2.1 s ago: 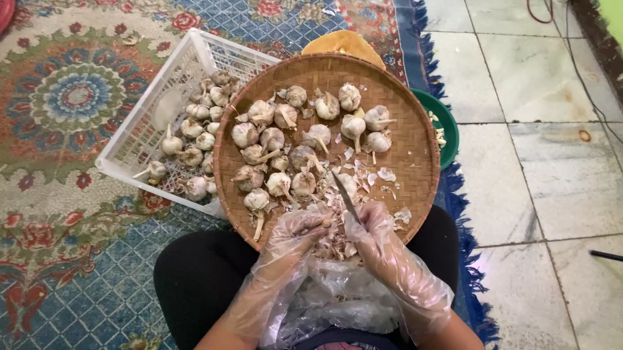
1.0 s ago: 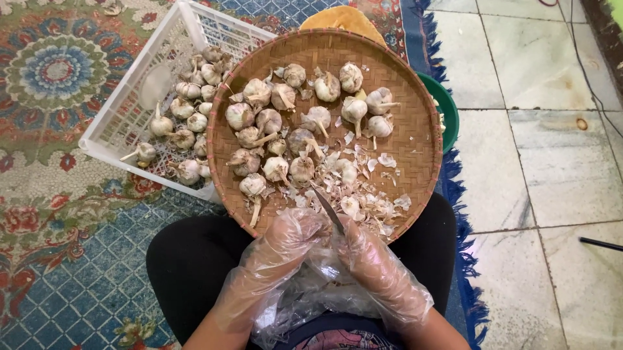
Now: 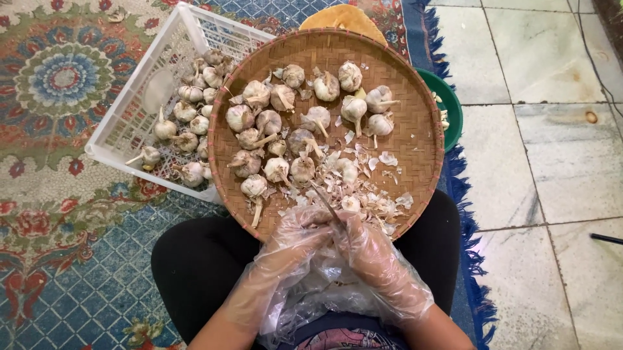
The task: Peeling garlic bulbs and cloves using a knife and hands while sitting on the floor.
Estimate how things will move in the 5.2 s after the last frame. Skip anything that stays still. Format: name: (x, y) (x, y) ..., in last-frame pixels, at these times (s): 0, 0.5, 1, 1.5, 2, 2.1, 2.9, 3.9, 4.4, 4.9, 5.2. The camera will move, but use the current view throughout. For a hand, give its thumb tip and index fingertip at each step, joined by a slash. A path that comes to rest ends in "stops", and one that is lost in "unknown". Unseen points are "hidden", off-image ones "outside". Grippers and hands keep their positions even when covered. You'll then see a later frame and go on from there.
small knife with black handle: (335, 216) (360, 199) (342, 213) (369, 200) (358, 201) (357, 199) (372, 183) (334, 193) (346, 200) stops
garlic clove: (329, 224) (332, 222) (328, 209) (324, 225) hidden hidden hidden hidden hidden hidden hidden
left hand: (331, 237)/(336, 222) (333, 233)/(333, 220) (326, 220)/(323, 210) (318, 229)/(319, 219) (344, 244)/(349, 241) (360, 261)/(365, 264) (359, 253)/(355, 226) (350, 222)/(331, 235) (350, 234)/(355, 217) (354, 245)/(359, 235) (353, 248)/(354, 244)
right hand: (333, 233)/(325, 225) (349, 205)/(341, 198) (339, 232)/(347, 224) (385, 188)/(368, 172) (421, 210)/(372, 161) (429, 203)/(374, 158) (349, 195)/(396, 156) (335, 228)/(352, 163) (361, 206)/(351, 157) (349, 192)/(362, 156) (356, 184)/(358, 156)

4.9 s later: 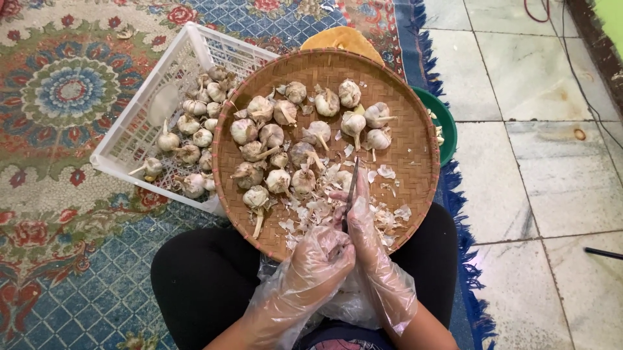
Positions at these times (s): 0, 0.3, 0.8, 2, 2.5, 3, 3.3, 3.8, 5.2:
small knife with black handle: (348, 208) (347, 209) (378, 200) (323, 224) (330, 217) (341, 222) (334, 220) (345, 211) (329, 225)
left hand: (351, 254)/(355, 243) (350, 257)/(351, 253) (335, 240)/(344, 223) (319, 233)/(319, 222) (325, 245)/(334, 230) (327, 238)/(329, 223) (330, 240)/(329, 227) (331, 237)/(334, 219) (320, 234)/(316, 228)
right hand: (346, 202)/(358, 168) (352, 195)/(354, 168) (423, 206)/(377, 160) (316, 264)/(316, 210) (325, 243)/(324, 230) (343, 242)/(337, 225) (334, 242)/(326, 225) (348, 233)/(343, 219) (312, 256)/(308, 230)

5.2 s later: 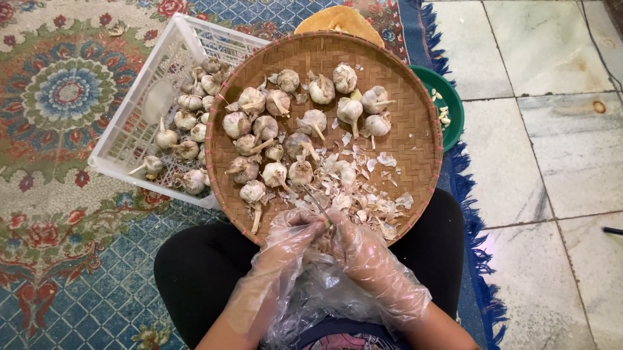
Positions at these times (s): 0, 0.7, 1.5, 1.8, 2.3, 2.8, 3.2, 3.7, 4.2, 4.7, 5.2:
small knife with black handle: (328, 220) (336, 224) (337, 218) (343, 215) (335, 210) (331, 213) (344, 205) (337, 216) (329, 220) stops
left hand: (322, 228)/(318, 222) (326, 227)/(326, 222) (330, 226)/(330, 223) (333, 224)/(331, 219) (335, 224)/(333, 214) (339, 224)/(332, 217) (332, 235)/(334, 218) (321, 227)/(318, 215) (320, 219)/(320, 213) (325, 219)/(324, 210) (323, 221)/(319, 215)
right hand: (312, 252)/(308, 226) (330, 246)/(326, 200) (340, 238)/(333, 205) (337, 241)/(334, 221) (332, 234)/(326, 218) (331, 235)/(327, 228) (325, 233)/(336, 216) (341, 233)/(339, 222) (330, 241)/(327, 191) (335, 240)/(329, 203) (334, 239)/(324, 223)

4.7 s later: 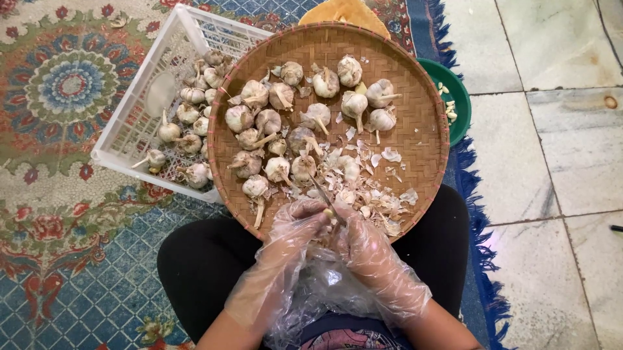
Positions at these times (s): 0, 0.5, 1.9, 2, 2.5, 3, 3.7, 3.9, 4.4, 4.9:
small knife with black handle: (334, 212) (331, 213) (329, 218) (330, 215) (340, 214) (335, 215) (336, 215) (335, 212) (333, 213) (347, 207)
left hand: (327, 214)/(326, 206) (325, 216)/(322, 210) (325, 215)/(321, 215) (328, 216)/(325, 214) (329, 223)/(328, 213) (332, 222)/(329, 211) (333, 226)/(331, 218) (335, 223)/(332, 215) (338, 226)/(333, 217) (330, 216)/(324, 211)
right hand: (337, 236)/(332, 198) (336, 235)/(327, 219) (329, 269)/(320, 215) (332, 220)/(314, 233) (336, 238)/(336, 204) (336, 234)/(337, 199) (333, 237)/(330, 213) (332, 238)/(326, 212) (333, 236)/(320, 208) (343, 227)/(335, 202)

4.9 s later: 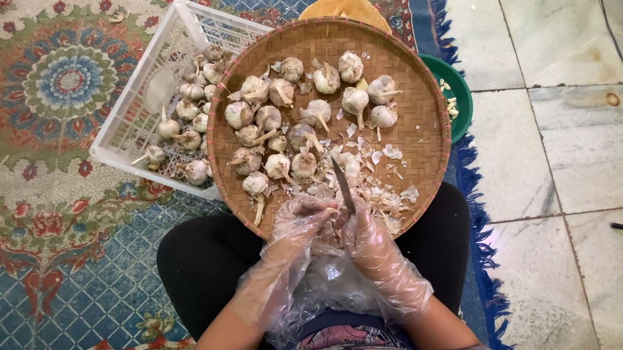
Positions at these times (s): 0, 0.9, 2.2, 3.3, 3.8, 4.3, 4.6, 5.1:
small knife with black handle: (349, 203) (328, 213) (337, 211) (325, 225) (323, 225) (332, 216) (341, 214) (325, 222)
garlic clove: (336, 211) (322, 210) (326, 209) (316, 218) (317, 215) (318, 211) (316, 212) (314, 216)
left hand: (331, 212)/(325, 207) (328, 213)/(325, 207) (321, 216)/(321, 203) (322, 223)/(320, 205) (318, 221)/(318, 203) (317, 224)/(311, 210) (310, 221)/(311, 210) (315, 219)/(319, 201)
right hand: (345, 223)/(336, 198) (338, 239)/(317, 197) (344, 233)/(334, 203) (333, 243)/(328, 204) (330, 244)/(326, 210) (336, 238)/(327, 209) (347, 234)/(341, 206) (333, 242)/(323, 208)

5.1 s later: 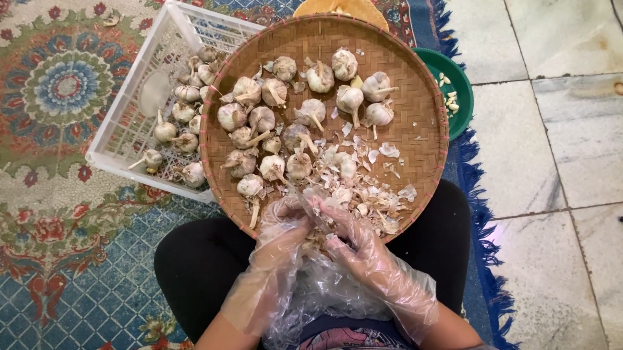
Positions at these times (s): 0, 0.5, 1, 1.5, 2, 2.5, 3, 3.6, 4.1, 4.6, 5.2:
small knife with black handle: (320, 223) (341, 217) (326, 220) (330, 217) (316, 223) (330, 222) (319, 226) (325, 226) (330, 226) stops
left hand: (313, 219)/(316, 201) (313, 223)/(305, 207) (317, 225)/(311, 207) (317, 219)/(314, 203) (311, 226)/(310, 217) (309, 222)/(312, 207) (313, 224)/(314, 211) (312, 225)/(302, 206) (314, 221)/(308, 210) stops
right hand: (328, 243)/(317, 209) (337, 233)/(339, 189) (332, 241)/(318, 209) (334, 238)/(317, 197) (329, 244)/(313, 210) (339, 236)/(325, 205) (332, 247)/(314, 213) (334, 250)/(316, 215) (336, 244)/(358, 259) (343, 246)/(319, 217) (344, 244)/(329, 218)

